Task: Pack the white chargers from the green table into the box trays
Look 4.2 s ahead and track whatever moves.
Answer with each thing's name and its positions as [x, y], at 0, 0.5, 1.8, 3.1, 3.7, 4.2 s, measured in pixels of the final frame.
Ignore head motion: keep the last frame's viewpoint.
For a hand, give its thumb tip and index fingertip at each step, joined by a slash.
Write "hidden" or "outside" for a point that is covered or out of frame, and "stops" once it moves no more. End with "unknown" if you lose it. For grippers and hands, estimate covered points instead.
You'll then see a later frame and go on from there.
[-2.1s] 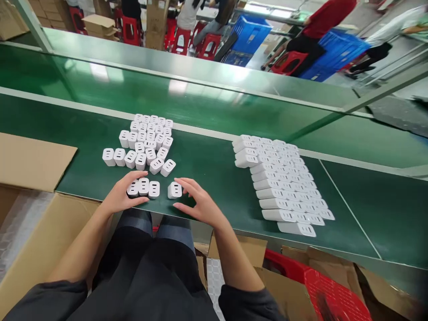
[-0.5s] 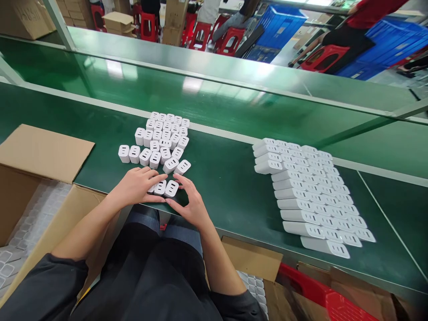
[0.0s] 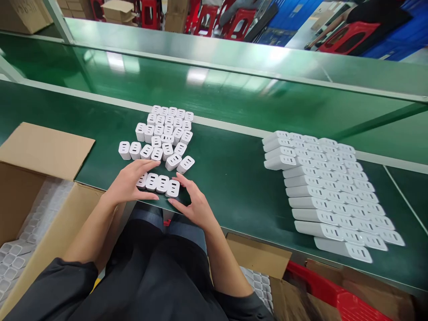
row of four white chargers: [157, 184] [158, 183] [131, 197] [17, 282] outside hidden
left hand: [158, 197]/[160, 164] [148, 191]/[145, 163] [112, 170]/[146, 183] outside outside [31, 281]/[36, 269]
right hand: [171, 198]/[176, 173] [172, 195]/[178, 171] [170, 200]/[167, 182] [29, 274]/outside outside [58, 217]/[53, 216]

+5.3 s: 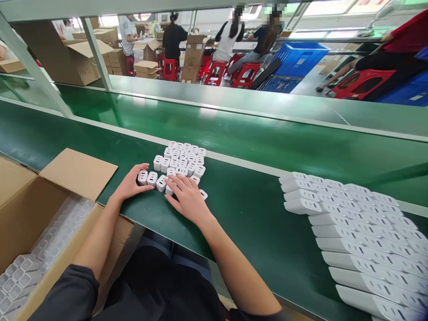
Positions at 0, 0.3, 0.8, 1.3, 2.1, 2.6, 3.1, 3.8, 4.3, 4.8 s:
white charger: [142, 177] [143, 177] [140, 185] [134, 196] [137, 193] [146, 198] [143, 199] [156, 192] [152, 196] [148, 199]
white charger: [152, 178] [152, 178] [151, 183] [150, 193] [145, 191] [155, 190] [151, 192] [165, 194] [167, 208] [157, 203]
white charger: [161, 183] [161, 183] [161, 183] [159, 187] [154, 195] [158, 193] [161, 191] [170, 201] [177, 209] [167, 205]
white charger: [169, 188] [170, 188] hidden hidden hidden hidden hidden hidden [188, 210] [177, 208]
white charger: hidden hidden hidden hidden hidden hidden hidden [183, 194] [198, 211] [188, 209]
white charger: [203, 194] [203, 194] [203, 194] [203, 194] [203, 194] [203, 194] [203, 194] [197, 197] [199, 204] [201, 213]
left hand: [153, 187]/[149, 166] [151, 186]/[147, 166] [153, 189]/[155, 177] [147, 199]/[143, 181] [152, 199]/[151, 188] [157, 200]/[151, 188] [152, 197]/[151, 188] [163, 200]/[167, 186] [174, 217]/[180, 198] [173, 191]/[173, 177]
right hand: [167, 194]/[164, 181] [170, 194]/[167, 184] [168, 196]/[164, 186] [157, 206]/[150, 195] [157, 205]/[152, 191] [167, 200]/[163, 188] [166, 198]/[164, 186] [187, 203]/[184, 192] [194, 219]/[188, 205] [194, 191]/[185, 186]

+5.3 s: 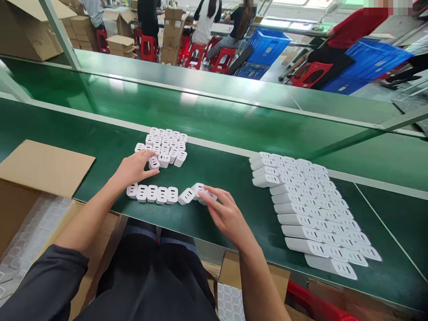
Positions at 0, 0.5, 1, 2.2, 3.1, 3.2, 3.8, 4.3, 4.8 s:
white charger: [197, 191] [194, 195] [194, 195] [197, 194] [197, 198] [197, 198] [194, 199] [193, 201] hidden
white charger: [207, 197] [204, 202] [204, 202] [205, 201] [214, 208] [214, 208] [205, 207] [206, 204] [206, 202]
white charger: [154, 163] [145, 164] [118, 181] [127, 182] stops
white charger: [164, 160] [163, 161] [202, 177] [219, 206] [255, 207] [249, 209] [245, 210] stops
left hand: [157, 170]/[155, 156] [146, 168]/[151, 155] [120, 185]/[120, 171] [201, 203]/[201, 186] [167, 202]/[175, 179] [157, 200]/[165, 179] [138, 202]/[143, 184] [135, 202]/[139, 185] [135, 203]/[138, 186]
right hand: [209, 203]/[195, 192] [172, 166]/[161, 160] [210, 182]/[199, 176] [209, 211]/[216, 189] [250, 210]/[271, 196] [244, 212]/[263, 198] [188, 205]/[188, 186] [181, 203]/[178, 189] [164, 205]/[165, 184]

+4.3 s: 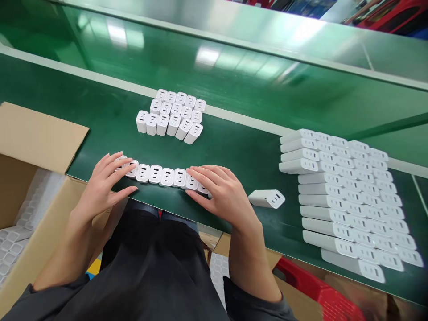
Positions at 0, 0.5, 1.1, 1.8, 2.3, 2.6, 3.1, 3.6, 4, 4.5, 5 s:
white charger: [142, 173] [142, 173] [142, 173] [132, 192] [180, 210] [183, 211] [270, 217] stops
white charger: [167, 177] [167, 177] [168, 177] [215, 198] [193, 216] [198, 219] [280, 232] stops
white charger: [203, 186] hidden hidden [204, 185] [204, 185] [204, 185] [204, 185] [204, 185] [237, 208] [287, 242] [302, 220]
left hand: [134, 184]/[138, 165] [134, 185]/[137, 166] [132, 185]/[135, 166] [137, 199]/[130, 180] [181, 222]/[185, 198] [181, 230]/[182, 202] [144, 197]/[146, 199] [112, 180]/[111, 179] [114, 180]/[114, 177] [119, 174]/[108, 155] [138, 175]/[133, 146]
right hand: [188, 187]/[186, 171] [167, 188]/[170, 164] [164, 186]/[166, 169] [209, 207]/[218, 185] [187, 220]/[185, 200] [184, 217]/[184, 199] [253, 219]/[266, 204] [187, 193]/[189, 170] [175, 183]/[177, 168] [274, 241]/[310, 232] [269, 224]/[294, 221]

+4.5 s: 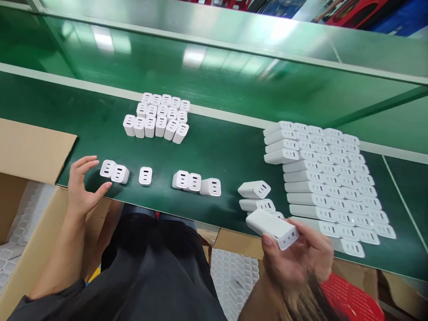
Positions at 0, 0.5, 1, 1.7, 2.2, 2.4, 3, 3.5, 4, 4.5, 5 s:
white charger: [120, 174] [120, 174] [120, 174] [120, 174] [120, 174] [120, 174] [156, 175] stops
white charger: [257, 206] [257, 206] [257, 206] [251, 193] hidden hidden hidden hidden hidden hidden hidden
white charger: [145, 176] [145, 176] [145, 176] [145, 176] [145, 176] [145, 176] [168, 175] [171, 173] stops
white charger: [267, 218] [267, 218] [267, 218] [263, 205] hidden hidden hidden hidden hidden hidden hidden
white charger: [273, 229] [286, 207] [286, 201] hidden hidden hidden hidden hidden hidden hidden hidden
white charger: [108, 169] [108, 169] [108, 169] [108, 169] [108, 169] [108, 169] [144, 179] [147, 176] [147, 175] hidden hidden
white charger: [254, 189] [254, 189] [254, 189] [245, 180] hidden hidden hidden hidden hidden hidden hidden
left hand: [110, 180]/[97, 161] [129, 178]/[121, 151] [130, 176]/[124, 151] [129, 175]/[121, 150] [129, 175]/[121, 153] [130, 178]/[122, 154] [154, 188]/[153, 160] [158, 186]/[160, 158] [160, 188]/[160, 157] [173, 183]/[175, 159] [172, 184]/[176, 159]
right hand: [260, 230]/[289, 217] [257, 214]/[279, 208] [301, 209]/[296, 192] [239, 195]/[241, 175] [285, 165]/[284, 157] [252, 177]/[258, 158] [180, 188]/[177, 170] [184, 185]/[184, 171] [184, 185]/[184, 169] [187, 188]/[191, 163] [189, 192]/[192, 162]

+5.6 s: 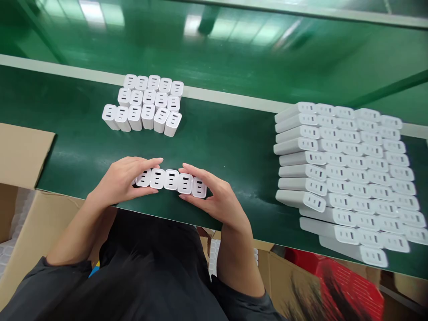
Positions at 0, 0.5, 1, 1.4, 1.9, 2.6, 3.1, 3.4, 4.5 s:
white charger: [199, 187] [198, 187] [199, 185] [199, 184] [199, 185] hidden hidden hidden [193, 194]
left hand: [158, 189]/[162, 162] [158, 192]/[163, 160] [142, 193]/[133, 152] [142, 192]/[135, 153] [141, 190]/[136, 154] [142, 189]/[137, 155] [143, 187]/[152, 185] [144, 189]/[153, 185] [156, 194]/[158, 173]
right hand: [182, 193]/[181, 166] [180, 195]/[178, 170] [177, 195]/[176, 168] [183, 189]/[179, 170] [180, 192]/[177, 172] [172, 192]/[166, 186] [174, 188]/[163, 187] [173, 190]/[161, 188] [169, 193]/[168, 175]

